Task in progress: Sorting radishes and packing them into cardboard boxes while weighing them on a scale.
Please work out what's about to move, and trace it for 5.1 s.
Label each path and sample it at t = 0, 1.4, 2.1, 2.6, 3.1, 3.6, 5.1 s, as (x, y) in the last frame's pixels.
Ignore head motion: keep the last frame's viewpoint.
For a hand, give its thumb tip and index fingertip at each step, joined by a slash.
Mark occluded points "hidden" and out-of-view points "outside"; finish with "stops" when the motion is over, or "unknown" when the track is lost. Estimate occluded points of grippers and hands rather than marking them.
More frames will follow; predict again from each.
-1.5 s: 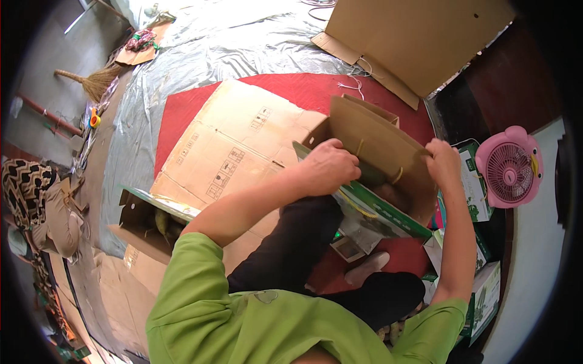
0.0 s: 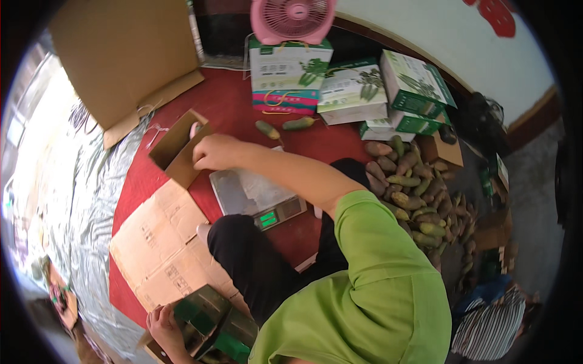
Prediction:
green and white radish gift box: (210, 329) hidden hidden hidden hidden hidden (183, 320)
green and white radish gift box: (414, 84) (414, 84) (415, 87) (422, 85) (431, 98) (445, 117) (271, 154)
left hand: (171, 312)/(167, 307) (261, 204)/(259, 202) (247, 212)/(243, 212) (251, 214)/(247, 213) (253, 212)/(252, 209) (252, 211)/(250, 209) (278, 206)/(279, 193)
right hand: (200, 168)/(201, 164) (430, 120)/(433, 122) (445, 100)/(444, 106) (450, 95)/(450, 96) (463, 109)/(462, 110) (478, 89)/(480, 94) (340, 148)/(337, 142)

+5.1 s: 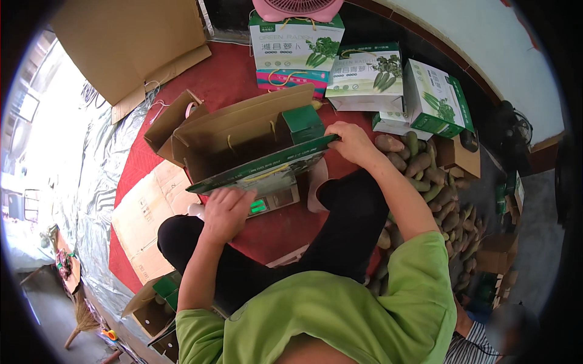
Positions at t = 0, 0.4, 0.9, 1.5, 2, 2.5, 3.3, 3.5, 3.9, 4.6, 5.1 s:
green and white radish gift box: (255, 146) (249, 145) (233, 147) (235, 147) (235, 147) (235, 147) (235, 147) (235, 147) (235, 147) (236, 143) (228, 143)
plump brownish radish: (402, 242) (402, 242) (402, 242) (402, 242) (402, 242) (401, 239) (401, 238) (400, 239) (397, 236) (373, 126) (217, 152)
left hand: (248, 206)/(251, 193) (211, 186)/(211, 181) (206, 199)/(204, 191) (315, 354)/(319, 356) outside/(336, 347) (357, 362)/(351, 351) (386, 352)/(385, 339) (389, 350)/(386, 337) (298, 235)/(305, 212) (215, 185)/(219, 180) (223, 194)/(227, 187)
right hand: (331, 146)/(328, 139) (326, 146)/(323, 140) (310, 156)/(308, 144) (370, 206)/(371, 202) (359, 255)/(359, 255) (396, 258)/(407, 253) (390, 251)/(405, 248) (390, 251)/(405, 249) (389, 245)/(395, 245) (378, 161)/(382, 125) (237, 167)/(236, 150)

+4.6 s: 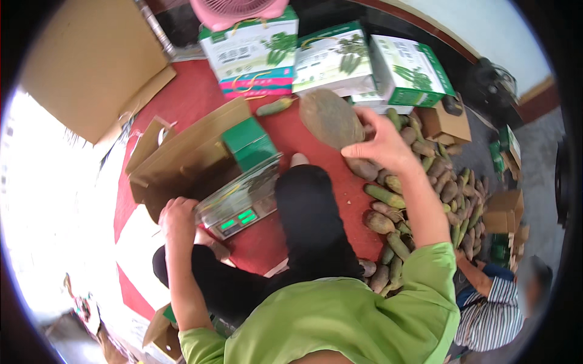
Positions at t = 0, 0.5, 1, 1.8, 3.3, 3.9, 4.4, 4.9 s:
green and white radish gift box: (205, 164) (197, 166) (206, 164) (201, 165) (214, 172) (203, 174) (206, 177) (204, 171)
plump brownish radish: (330, 118) (186, 178) hidden hidden hidden hidden hidden hidden
long green radish with yellow end: (384, 196) (384, 196) (384, 196) (384, 196) (382, 193) (371, 150) (205, 135) hidden
left hand: (192, 210)/(195, 205) (202, 218)/(204, 210) (201, 215)/(205, 208) (185, 215)/(189, 208) (190, 220)/(191, 213) (199, 227)/(199, 214) (214, 221)/(213, 215) (214, 217)/(213, 212)
right hand: (345, 154)/(345, 113) (211, 187)/(208, 170) (213, 205)/(219, 199) (367, 192)/(367, 190) (396, 193)/(399, 198) (380, 151)/(386, 141) (223, 136)/(211, 98) (225, 175)/(216, 162)

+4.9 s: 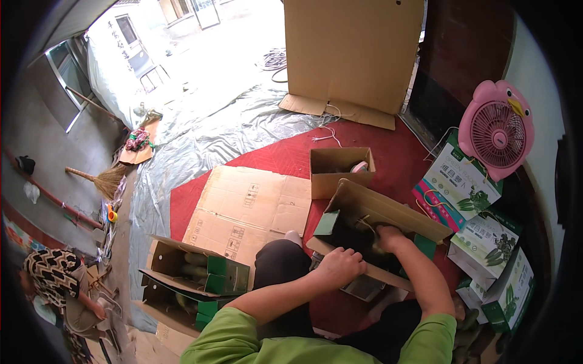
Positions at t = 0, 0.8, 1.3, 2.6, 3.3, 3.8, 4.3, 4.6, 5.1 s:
green and white radish gift box: (375, 235) (388, 234) (385, 240) (379, 238) (385, 239) (382, 243) (375, 238) (389, 239) (386, 242)
plump light green radish: outside outside outside outside outside (452, 345) (423, 250) (387, 256) hidden
left hand: (353, 270)/(356, 267) (342, 255)/(350, 251) (342, 252)/(349, 249) (335, 246)/(342, 243) (344, 262)/(352, 257) (350, 267)/(355, 262) (349, 267)/(356, 263) (346, 259)/(355, 255) (346, 254)/(351, 250)
right hand: (375, 248)/(378, 232) (430, 308)/(432, 305) (364, 358)/(365, 358) outside outside (466, 360)/(468, 363) (438, 221)/(441, 209) (404, 224)/(404, 210) (392, 349)/(392, 347)

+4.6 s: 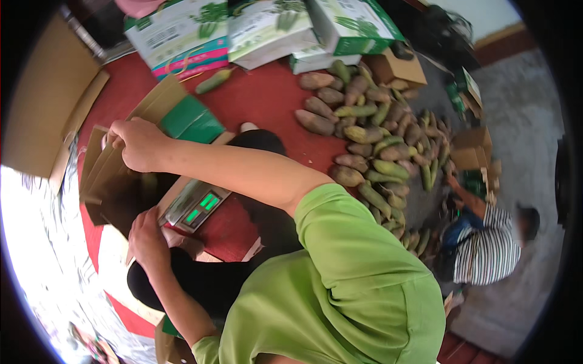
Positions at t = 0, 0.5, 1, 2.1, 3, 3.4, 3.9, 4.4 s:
green and white radish gift box: (150, 159) (154, 162) (151, 166) (149, 170) (139, 181) (152, 157) (156, 161) (156, 161)
plump light green radish: (148, 185) hidden hidden (163, 177) stops
brown-green radish: (395, 187) (395, 187) (393, 186) (394, 184) (135, 177) hidden hidden hidden
left hand: (154, 221)/(154, 208) (149, 219)/(148, 210) (142, 226)/(141, 216) (159, 226)/(156, 215) (165, 231)/(161, 217) (154, 231)/(154, 216) (149, 223)/(147, 215) (144, 223)/(143, 216)
right hand: (129, 144)/(116, 139) (315, 169)/(313, 167) (386, 195)/(393, 187) (409, 166)/(406, 165) (123, 169)/(127, 172) (136, 201)/(135, 187) (305, 149)/(303, 145) (377, 175)/(380, 160)

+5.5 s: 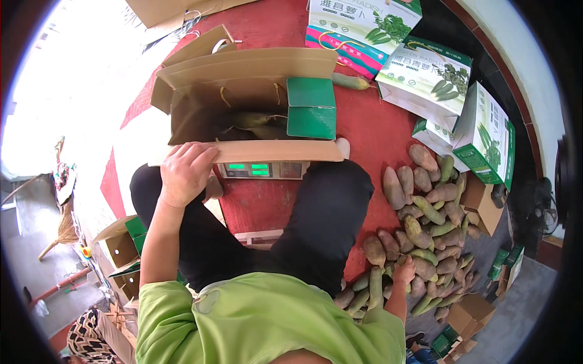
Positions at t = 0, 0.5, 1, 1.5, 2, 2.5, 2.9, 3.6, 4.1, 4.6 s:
green and white radish gift box: (251, 109) (239, 112) (229, 110) (241, 111) (264, 106) (263, 103) (263, 106) (242, 111) (235, 111) (221, 107)
green radish: (404, 264) (421, 182) (243, 88) (269, 130) (269, 130) (269, 130) (269, 130) (269, 130) (269, 130) hidden
long tapered green radish: (375, 287) (375, 287) (375, 287) (375, 287) (375, 287) (377, 289) (375, 277) (392, 241) (418, 107) (212, 122)
left hand: (210, 160)/(213, 151) (213, 165)/(217, 155) (215, 166)/(218, 156) (210, 160)/(215, 151) (203, 149)/(207, 138) (201, 142)/(203, 129) (205, 159)/(208, 149) (213, 159)/(215, 145) (218, 170)/(221, 158) (217, 167)/(221, 153)
right hand: (397, 267)/(409, 257) (436, 196)/(453, 176) (246, 105)/(242, 71) (329, 89)/(331, 70) (342, 253)/(343, 252) (360, 270)/(362, 269) (368, 285)/(381, 276) (383, 248)/(398, 238) (436, 131)/(479, 81) (221, 114)/(213, 84)

